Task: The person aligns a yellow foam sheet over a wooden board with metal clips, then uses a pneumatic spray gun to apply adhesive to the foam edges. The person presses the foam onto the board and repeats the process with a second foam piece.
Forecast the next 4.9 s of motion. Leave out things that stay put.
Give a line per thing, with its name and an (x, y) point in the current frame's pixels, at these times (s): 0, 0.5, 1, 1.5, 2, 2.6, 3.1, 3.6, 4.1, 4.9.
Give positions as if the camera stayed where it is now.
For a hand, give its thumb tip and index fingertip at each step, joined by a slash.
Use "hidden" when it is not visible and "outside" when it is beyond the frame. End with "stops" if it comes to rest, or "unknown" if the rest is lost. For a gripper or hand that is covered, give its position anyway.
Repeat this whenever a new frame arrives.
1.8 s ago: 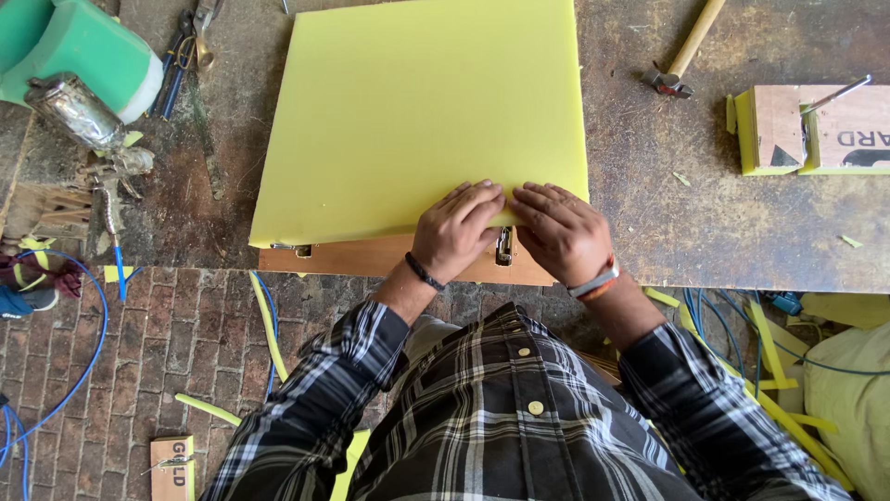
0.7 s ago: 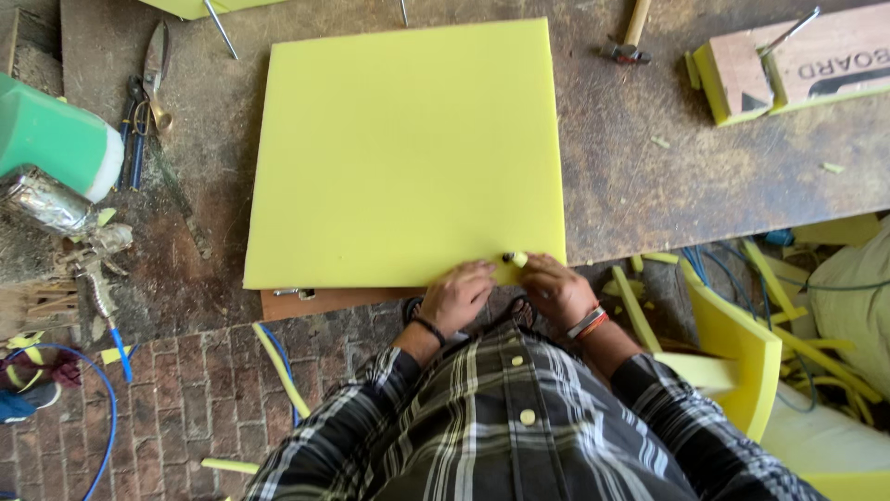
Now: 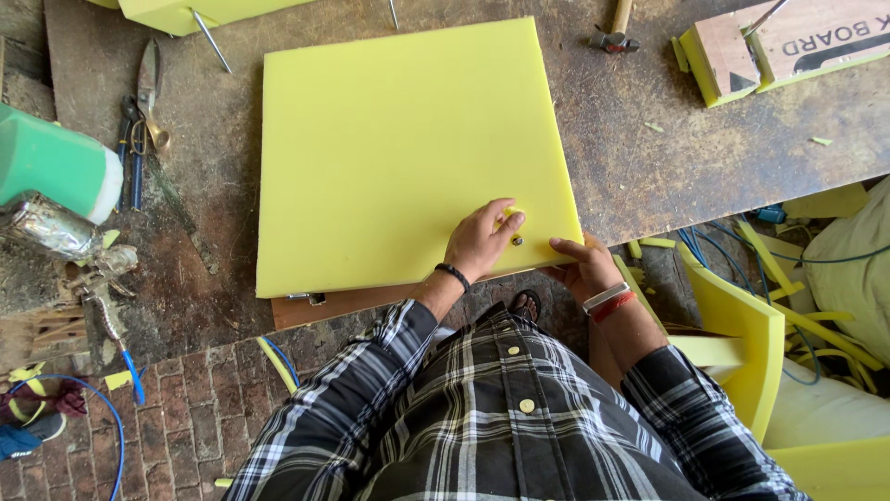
large yellow foam sheet: (410, 156) (411, 153) (383, 124) (385, 132) (394, 148) (389, 140) (381, 139) (382, 143) (321, 158) (369, 180)
small yellow foam plug: (510, 216) (433, 210) hidden hidden hidden hidden hidden hidden hidden hidden
left hand: (523, 216)/(511, 200) (435, 213)/(441, 207) (388, 356)/(381, 335) (276, 263)/(254, 262) (288, 275)/(275, 261) (287, 279)/(279, 268) (299, 281)/(279, 244) (323, 288)/(311, 260) (306, 274)/(281, 251) (341, 321)/(327, 306)
right hand: (557, 240)/(552, 232) (565, 216)/(565, 208) (546, 205)/(546, 164) (551, 204)/(554, 170) (555, 208)/(564, 181) (553, 209)/(575, 177) (554, 189)/(568, 158) (324, 289)/(313, 257) (288, 273)/(270, 260) (343, 315)/(325, 305)

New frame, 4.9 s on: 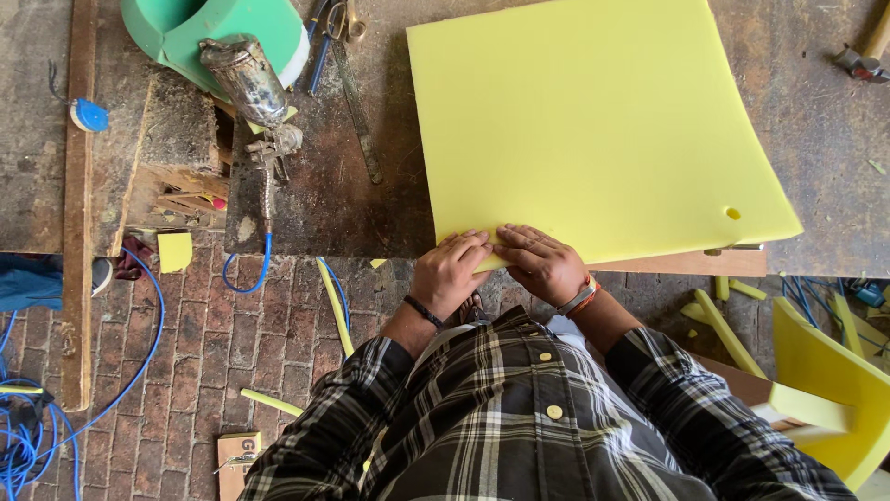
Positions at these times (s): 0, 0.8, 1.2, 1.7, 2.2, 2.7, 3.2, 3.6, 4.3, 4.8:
large yellow foam sheet: (591, 132) (590, 122) (588, 119) (619, 88) (593, 111) (602, 110) (603, 116) (606, 118) (621, 121) (809, 108)
small yellow foam plug: hidden hidden hidden (498, 183) hidden hidden hidden (503, 206) (437, 198) (527, 207)
left hand: (487, 270)/(483, 250) (497, 224)/(492, 223) (495, 225)/(491, 224) (499, 192)/(496, 165) (506, 199)/(501, 201) (502, 193)/(499, 203) (509, 193)/(512, 211) (502, 191)/(506, 204) (440, 167)/(447, 186) (544, 178)/(536, 202)
right hand: (509, 264)/(500, 248) (503, 251)/(496, 261) (486, 231)/(484, 240) (504, 194)/(501, 184) (525, 204)/(509, 195) (516, 211)/(506, 202) (517, 216)/(509, 207) (519, 217)/(513, 209) (627, 209)/(624, 189) outside

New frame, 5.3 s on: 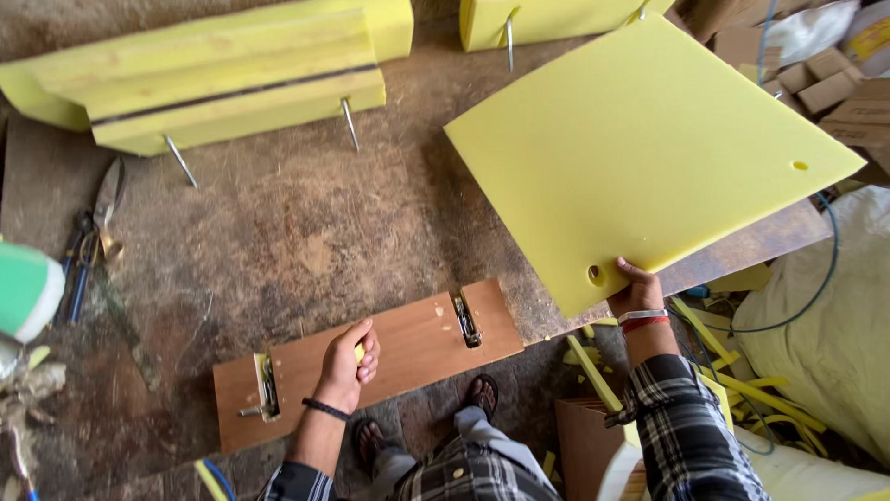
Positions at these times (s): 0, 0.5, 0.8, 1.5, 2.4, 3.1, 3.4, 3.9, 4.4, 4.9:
large yellow foam sheet: (647, 160) (593, 164) stops
small yellow foam plug: (359, 354) (385, 400) (381, 439) hidden hidden hidden hidden hidden hidden hidden
left hand: (365, 321)/(365, 347) (383, 376)/(388, 384) (379, 417)/(376, 415) (320, 394)/(320, 395) (319, 400)/(320, 401) (319, 426)/(326, 423) (282, 440)/(294, 424) (242, 431)/(273, 406) outside outside
right hand: (618, 252)/(615, 236) (553, 323)/(576, 315) (527, 322)/(547, 318) (509, 347)/(517, 310) (510, 348)/(517, 318) (439, 333)/(438, 298) (375, 365)/(350, 331) (307, 399)/(256, 398) outside outside

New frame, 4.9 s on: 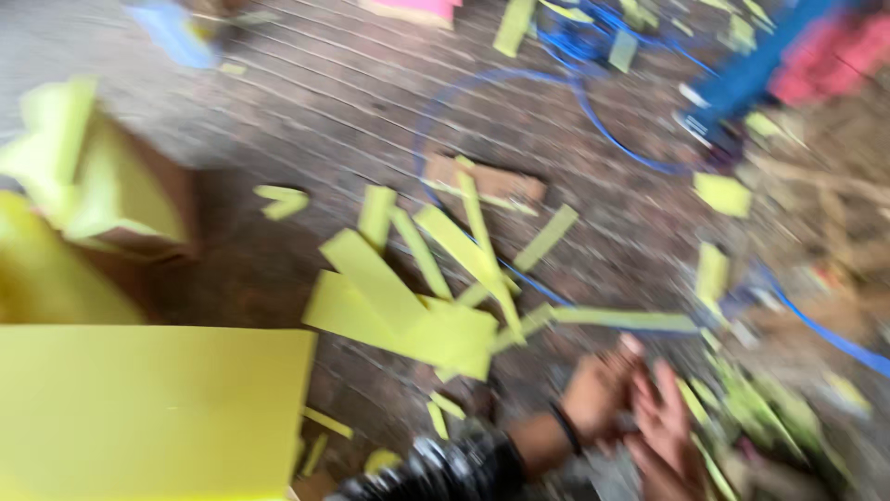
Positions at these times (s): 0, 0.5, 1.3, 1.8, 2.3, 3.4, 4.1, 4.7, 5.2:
blue air hose: (814, 327) (814, 327) (814, 327) (814, 327) (814, 327) (829, 358) (602, 468) (607, 452) (645, 453)
right hand: (638, 423)/(669, 351) (598, 290)/(627, 240) (873, 423)/outside outside outside outside outside outside outside

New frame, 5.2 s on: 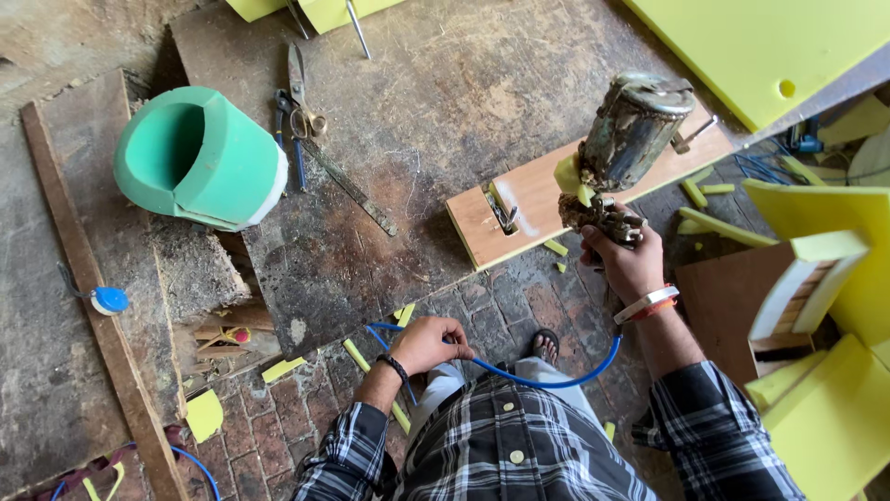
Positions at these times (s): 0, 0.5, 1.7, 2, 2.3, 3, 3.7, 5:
metal spray gun with cup: (616, 164) (698, 131) (821, 155) (725, 184) (736, 171) (775, 173) (830, 146) (843, 174)
blue air hose: (528, 383) (588, 358) (625, 374) (568, 377) (574, 379) (629, 389) (642, 378) (645, 391)
left hand: (473, 355)/(462, 348) (534, 341)/(519, 335) (557, 347)/(546, 328) (544, 360)/(534, 338) (530, 363)/(521, 342) (556, 351)/(546, 329) (563, 345)/(552, 325) (574, 335)/(566, 315)
right hand: (588, 228)/(597, 204) (655, 199)/(662, 174) (753, 216)/(758, 199) (691, 253)/(689, 228) (690, 245)/(692, 216) (721, 241)/(725, 216) (765, 212)/(770, 192) (773, 239)/(780, 215)

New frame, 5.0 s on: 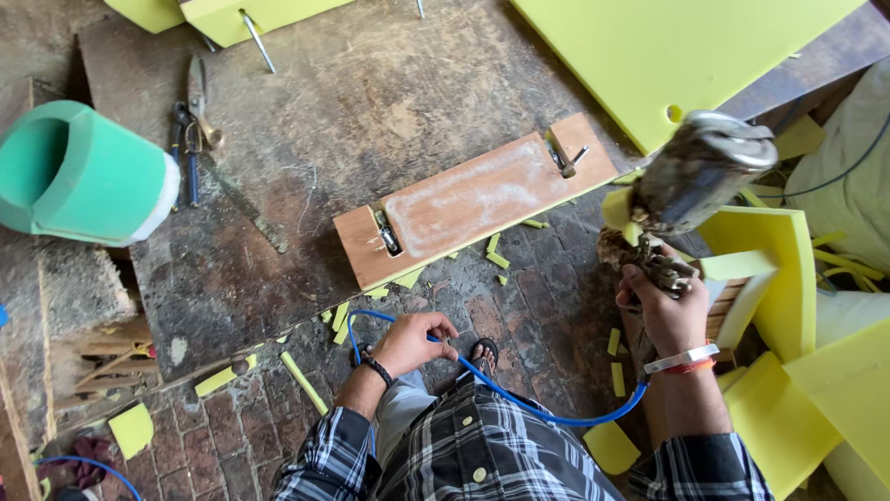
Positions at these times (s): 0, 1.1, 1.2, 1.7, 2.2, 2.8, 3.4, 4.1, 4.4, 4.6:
metal spray gun with cup: (677, 203) (733, 119) (737, 122) (738, 151) (734, 176) (520, 218) (467, 243) (439, 228) (420, 210) (413, 204)
blue air hose: (535, 413) (557, 345) (558, 345) (567, 364) (565, 385) (428, 413) (347, 430) (317, 429) (337, 445) (338, 446)
left hand: (456, 357)/(451, 336) (474, 331)/(465, 317) (477, 330)/(468, 314) (483, 331)/(477, 313) (482, 344)/(476, 325) (405, 401)/(397, 376) (335, 413)/(334, 386) (309, 409)/(309, 385) (299, 412)/(298, 387) (295, 411)/(294, 387)
right hand: (630, 265)/(640, 241) (672, 181)/(677, 171) (675, 185)/(680, 175) (682, 213)/(693, 193) (674, 235)/(681, 218) (514, 291)/(514, 263) (446, 314)/(456, 296) (411, 302)/(428, 272) (396, 281)/(407, 257) (389, 276)/(398, 256)

